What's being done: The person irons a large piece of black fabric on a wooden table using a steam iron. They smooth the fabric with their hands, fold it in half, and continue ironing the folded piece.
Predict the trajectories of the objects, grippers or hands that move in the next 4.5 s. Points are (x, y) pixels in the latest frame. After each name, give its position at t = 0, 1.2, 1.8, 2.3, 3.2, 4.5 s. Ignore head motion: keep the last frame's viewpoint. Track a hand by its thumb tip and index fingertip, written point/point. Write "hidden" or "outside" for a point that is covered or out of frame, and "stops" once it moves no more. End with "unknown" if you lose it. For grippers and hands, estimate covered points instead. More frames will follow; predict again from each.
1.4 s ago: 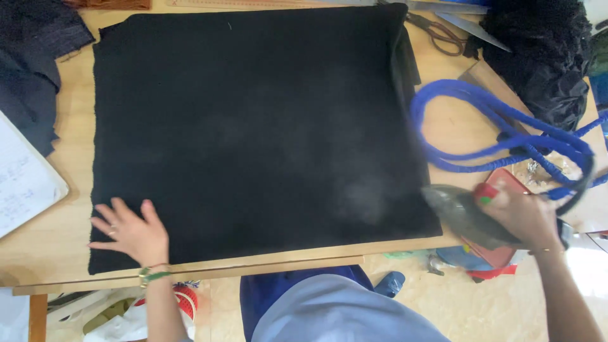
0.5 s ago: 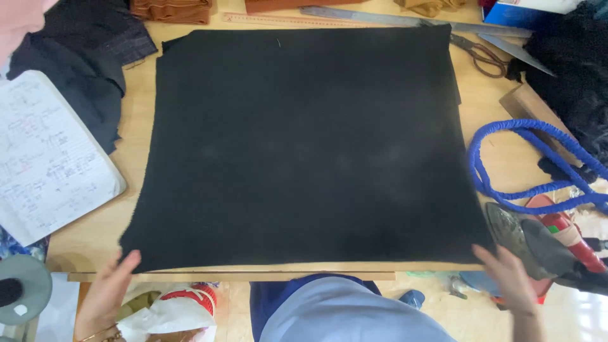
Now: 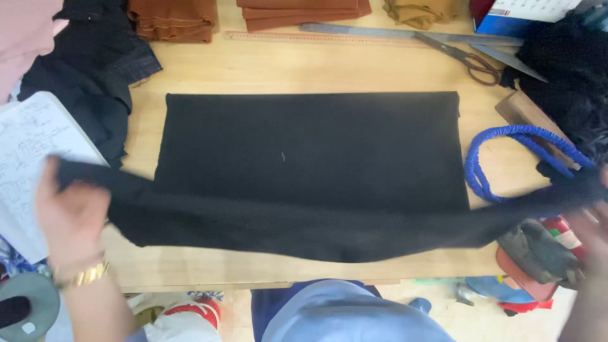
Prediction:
large black fabric: (312, 181) (311, 95) (308, 125) (310, 193) (321, 190) (307, 119)
left hand: (58, 158)/(59, 161) (236, 145)/(245, 120) (182, 202)/(194, 175) (131, 223)/(154, 214) (237, 146)/(224, 119) (191, 199)/(197, 190)

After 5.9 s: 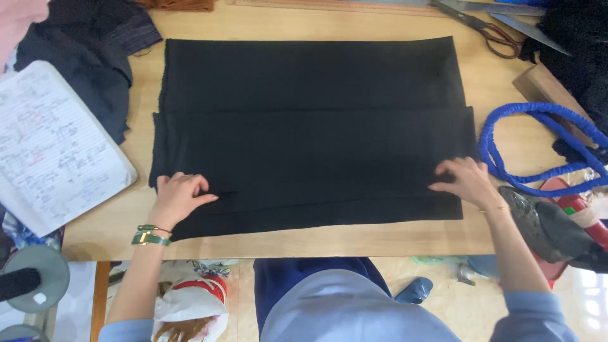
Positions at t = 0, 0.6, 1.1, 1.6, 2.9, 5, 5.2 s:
large black fabric: (312, 135) (316, 134) (314, 134) (313, 135) (315, 134) (320, 74) (316, 86)
left hand: (216, 199)/(205, 195) (190, 176)/(183, 177) (186, 135)/(183, 143) (193, 146)/(175, 148) (124, 195)/(126, 193) (75, 77)/(53, 63) (142, 180)/(127, 161)
right hand: (430, 187)/(437, 175) (471, 194)/(474, 188) (472, 197)/(477, 188) (476, 196)/(478, 195) (498, 210)/(494, 211) outside (539, 134)/(510, 136)

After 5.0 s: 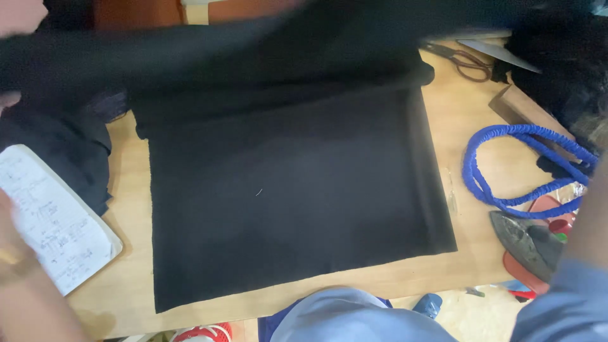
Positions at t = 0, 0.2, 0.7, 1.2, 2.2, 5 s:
large black fabric: (290, 143) (290, 146) (286, 164) (290, 171) (289, 178) (280, 79)
left hand: (43, 175)/(18, 168) (124, 258)/(105, 243) (147, 267)/(136, 273) (159, 280)/(140, 291) (136, 263)/(138, 269) outside
right hand: (603, 79)/(589, 102) (517, 171)/(489, 172) (457, 224)/(460, 216) (462, 226)/(461, 218) (467, 215)/(475, 212) outside

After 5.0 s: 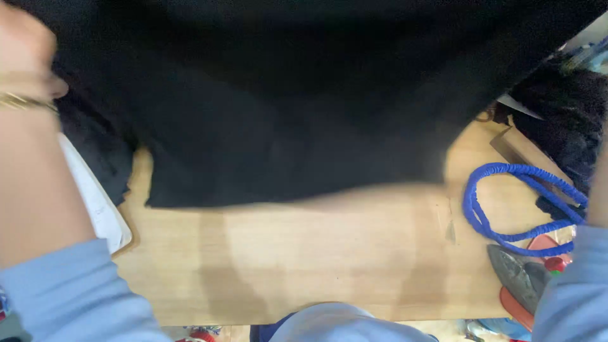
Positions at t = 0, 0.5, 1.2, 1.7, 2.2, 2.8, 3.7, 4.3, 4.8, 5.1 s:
large black fabric: (299, 95) (296, 121) (307, 170) (305, 179) stops
steam iron with red handle and blue hose: (527, 276) (527, 276) (527, 276) (527, 276) (556, 292) (580, 294) (338, 247) (275, 300) (255, 321) (244, 318)
left hand: outside (100, 159)/(96, 152) (158, 268)/(153, 271) (283, 264)/(270, 242) (331, 266)/(319, 241) (362, 268)/(355, 241) (323, 308)/(326, 297) (312, 325)/(315, 316) (245, 312)/(237, 293) (203, 319)/(184, 302)
right hand: (562, 25)/(569, 10) (506, 162)/(510, 153) (468, 248)/(466, 245) (404, 247)/(410, 228) (545, 283)/(579, 260) (568, 271)/(582, 280) (331, 213)/(355, 201) (294, 265)/(312, 244) (292, 280)/(310, 253) (281, 261)/(304, 238)

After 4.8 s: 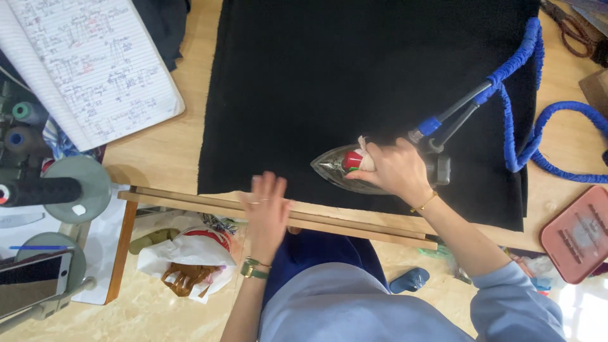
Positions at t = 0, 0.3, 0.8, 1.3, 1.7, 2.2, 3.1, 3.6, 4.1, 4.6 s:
steam iron with red handle and blue hose: (373, 169) (369, 159) (345, 129) (298, 174) (267, 177) (264, 173) (258, 135) (270, 144) (272, 111) (318, 171)
left hand: (291, 202)/(286, 183) (251, 201)/(234, 182) (232, 200)/(213, 186) (212, 204)/(200, 187) (200, 208)/(194, 188) (201, 209)/(193, 188) (227, 202)/(205, 185) (255, 197)/(233, 178) (254, 195)/(236, 176) (258, 166)/(234, 150)
right hand: (349, 177)/(371, 155) (342, 156)/(368, 138) (314, 119)/(341, 105) (268, 181)/(288, 157) (234, 186)/(253, 161) (230, 186)/(248, 155) (220, 134)/(239, 106) (233, 145)/(256, 118) (234, 106)/(257, 81) (287, 175)/(310, 154)

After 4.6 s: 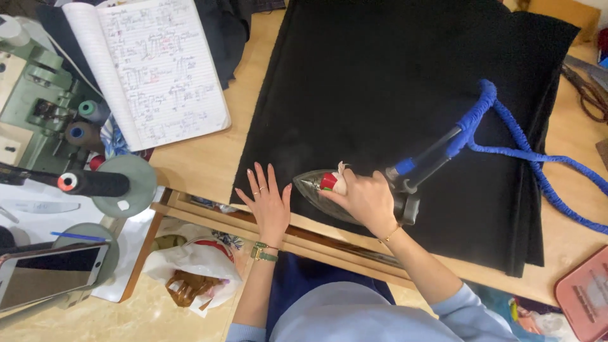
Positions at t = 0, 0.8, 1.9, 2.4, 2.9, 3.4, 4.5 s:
steam iron with red handle and blue hose: (351, 196) (314, 93) (340, 133) (330, 59) (340, 60) (357, 161) (412, 88)
left hand: (291, 184)/(271, 166) (285, 183)/(264, 168) (281, 158)/(266, 137) (280, 162)/(265, 138) (279, 161)/(263, 138) (293, 163)/(278, 139) (294, 170)/(280, 145)
right hand: (322, 195)/(345, 179) (280, 84)/(301, 65) (309, 124)/(336, 111) (304, 34)/(331, 36) (315, 39)/(340, 42) (329, 161)/(354, 143) (391, 72)/(416, 76)

